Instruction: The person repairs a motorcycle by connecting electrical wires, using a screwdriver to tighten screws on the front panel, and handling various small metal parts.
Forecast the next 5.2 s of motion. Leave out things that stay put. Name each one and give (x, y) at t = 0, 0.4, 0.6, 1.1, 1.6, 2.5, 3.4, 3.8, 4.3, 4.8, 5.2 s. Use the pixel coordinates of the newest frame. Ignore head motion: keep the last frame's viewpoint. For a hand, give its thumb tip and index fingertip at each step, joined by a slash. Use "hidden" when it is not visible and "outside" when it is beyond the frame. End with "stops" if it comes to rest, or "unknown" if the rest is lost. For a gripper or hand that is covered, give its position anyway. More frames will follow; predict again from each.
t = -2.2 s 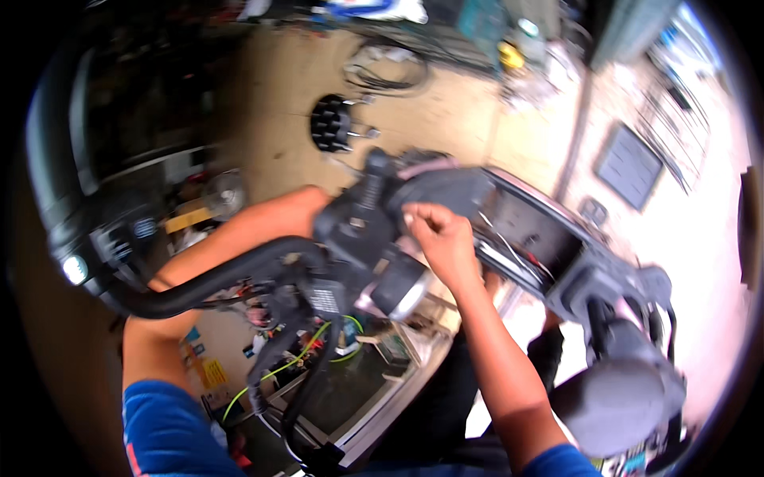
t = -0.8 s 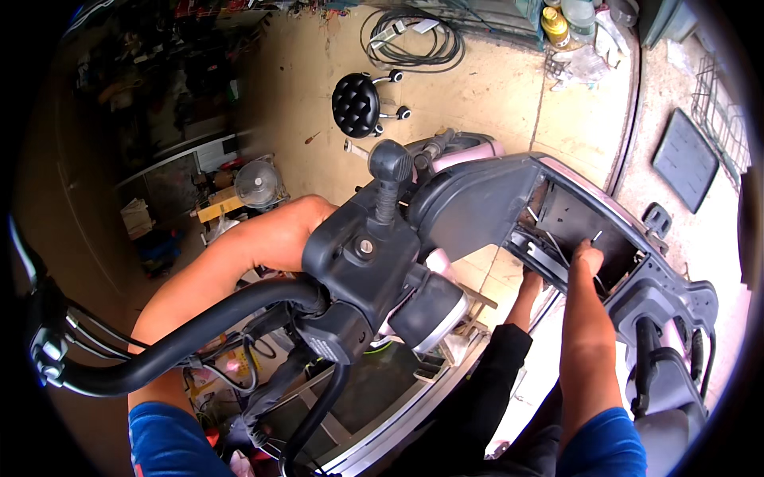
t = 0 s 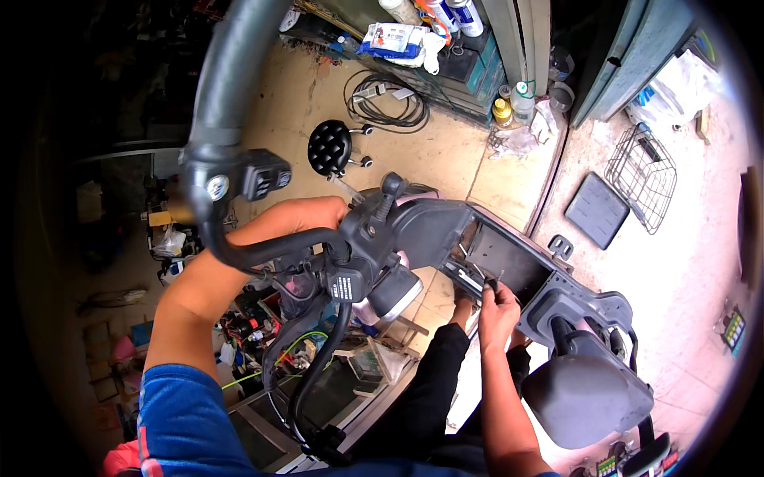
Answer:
small key: (488, 283) (477, 320) (439, 279) (395, 220) (386, 209) hidden hidden hidden hidden hidden hidden
left hand: (348, 251)/(354, 244) (280, 215)/(281, 203) (255, 333)/(253, 308) (325, 435)/(310, 411) (327, 436)/(314, 412) (320, 434)/(312, 412) (317, 416)/(316, 393) (308, 396)/(299, 380) (630, 415)/(636, 403) unknown
right hand: (489, 288)/(489, 286) (478, 333)/(480, 318) (456, 293)/(453, 274) (410, 229)/(401, 218) (406, 218)/(390, 212) (462, 302)/(471, 276) (574, 463)/(575, 460) (552, 476)/(554, 471) outside outside outside

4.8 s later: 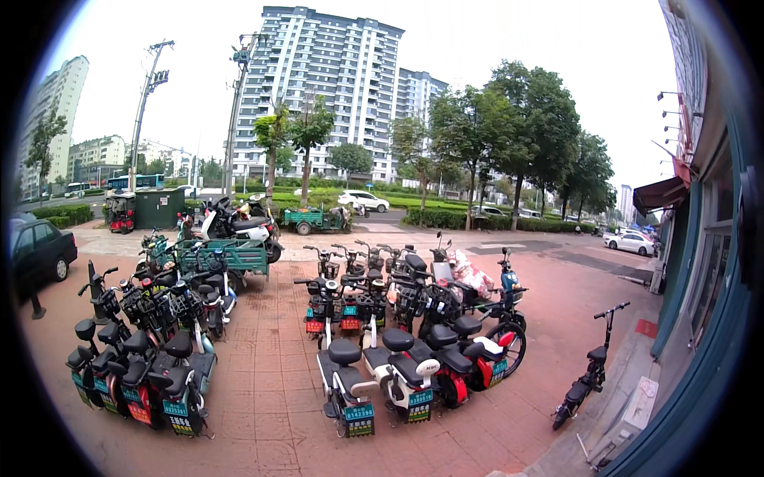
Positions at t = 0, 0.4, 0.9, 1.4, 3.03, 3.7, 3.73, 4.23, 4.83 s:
right hand: outside (400, 464)/(402, 465) (392, 475)/(392, 475) outside outside outside outside outside outside

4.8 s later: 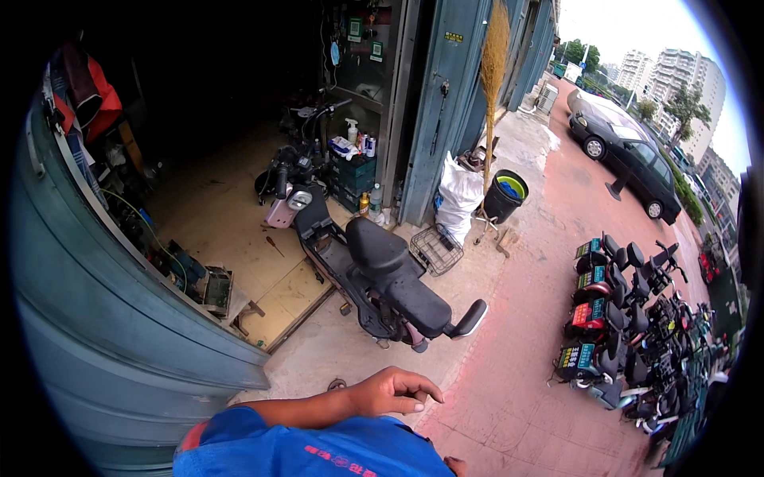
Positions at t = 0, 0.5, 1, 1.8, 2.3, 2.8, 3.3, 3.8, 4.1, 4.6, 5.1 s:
black and pink electric scooter: (358, 262) (358, 262) (358, 262) (346, 258) (345, 252) (332, 234) stops
left hand: (419, 411)/(440, 401) (279, 280)/(289, 273) (280, 207)/(272, 205) (278, 192)/(273, 192) (289, 199)/(282, 202) (265, 181)/(264, 186) (244, 166)/(244, 169) (203, 181)/(203, 183) (187, 164)/(188, 166) (198, 146)/(198, 148) (203, 170)/(202, 171)
right hand: (440, 458)/(443, 459) (384, 370)/(386, 371) (407, 261)/(404, 279) (409, 271)/(410, 295) (354, 225)/(368, 228) (274, 178)/(298, 180) (276, 150)/(292, 144) (242, 109)/(250, 105) (218, 104)/(225, 103) (233, 134)/(236, 137) (222, 152)/(223, 152)

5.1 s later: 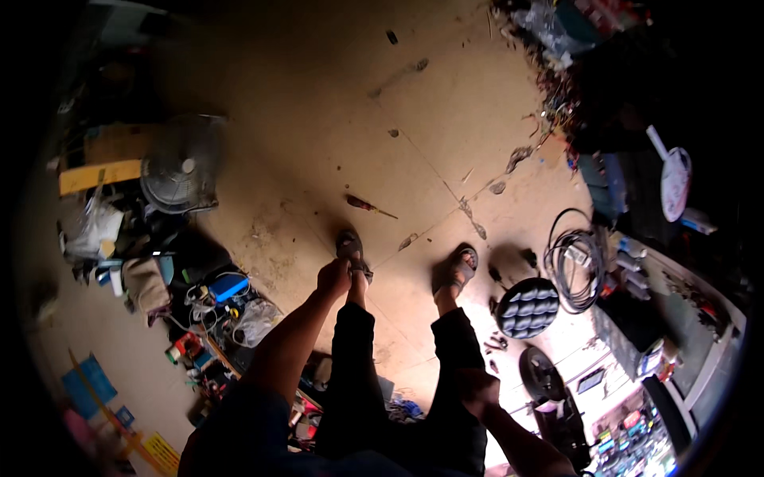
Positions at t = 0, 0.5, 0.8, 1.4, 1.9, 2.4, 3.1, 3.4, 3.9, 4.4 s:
red-handled screwdriver with yellow collar: (370, 207) (369, 209) (394, 219) (525, 234) (612, 199) (608, 166) (578, 125) (536, 142) (534, 158) (522, 158)
left hand: (351, 269)/(347, 266) (361, 208)/(362, 205) (387, 224)/(385, 224) (527, 266)/(508, 260) (624, 187)/(619, 190) (617, 64)/(614, 62) (597, 39)/(593, 36) (600, 54)/(598, 44) (625, 67)/(629, 60) (603, 45)/(605, 43)
right hand: (459, 379)/(460, 376) (442, 356)/(443, 353) (446, 362)/(446, 357) (498, 287)/(524, 260) (561, 234)/(568, 242) (600, 177)/(588, 196) (565, 126)/(564, 137) (519, 145)/(519, 152) (521, 169)/(515, 170) (499, 160)/(507, 171)

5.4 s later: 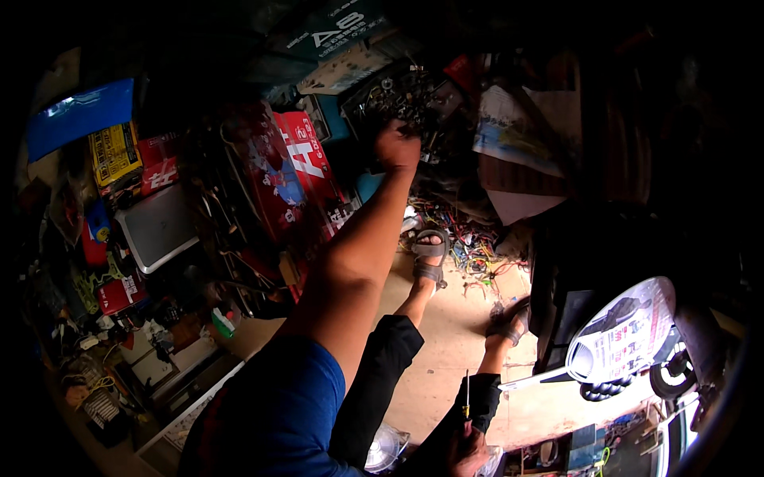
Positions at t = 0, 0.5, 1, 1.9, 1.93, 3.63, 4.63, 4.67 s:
red-handled screwdriver with yellow collar: (467, 416) (475, 416) outside hidden hidden hidden hidden hidden
left hand: (405, 127)/(406, 125) (382, 208)/(391, 203) (334, 459)/(349, 442) unknown
right hand: (455, 434)/(466, 425) (471, 431)/(476, 433) outside unknown

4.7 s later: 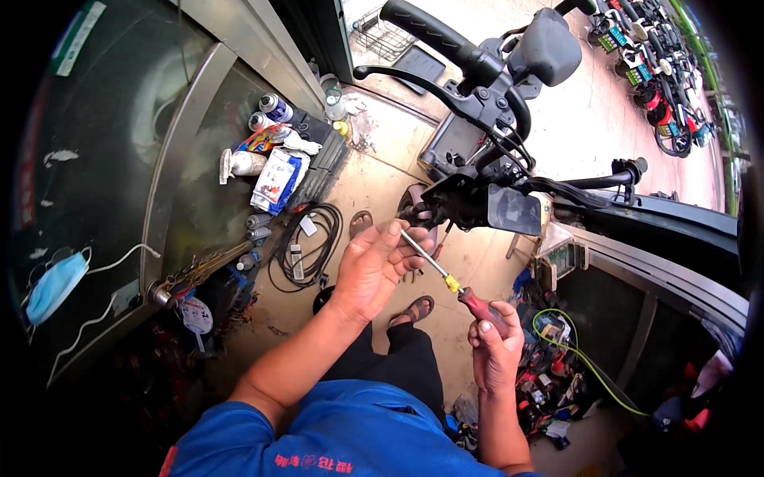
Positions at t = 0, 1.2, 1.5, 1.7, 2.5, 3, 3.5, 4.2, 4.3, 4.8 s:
black and pink electric scooter: (483, 161) (483, 161) (483, 161) (483, 161) (483, 161) (491, 179) (470, 179) (483, 176) stops
red-handled screwdriver with yellow collar: (456, 289) (490, 251) (492, 246) (500, 250) (497, 264) (469, 250) (450, 231) (436, 204) (435, 203) (431, 199)
small silver screw: (400, 230) (440, 237) (447, 210) (472, 203) (499, 205) (492, 199) (479, 185) hidden hidden hidden
left hand: (392, 229)/(407, 227) (435, 192)/(429, 179) (429, 190)/(424, 174) (435, 184)/(430, 169) (459, 191)/(461, 173) (463, 194)/(466, 172) (440, 167)/(447, 153) (457, 167)/(470, 155) stops
right hand: (486, 325)/(496, 303) (514, 264)/(528, 244) (506, 271)/(526, 257) (509, 283)/(527, 274) (490, 298)/(502, 293) (455, 281)/(461, 272) (439, 262)/(438, 247) (422, 231)/(420, 218) (422, 230)/(419, 217) (417, 224)/(413, 211)

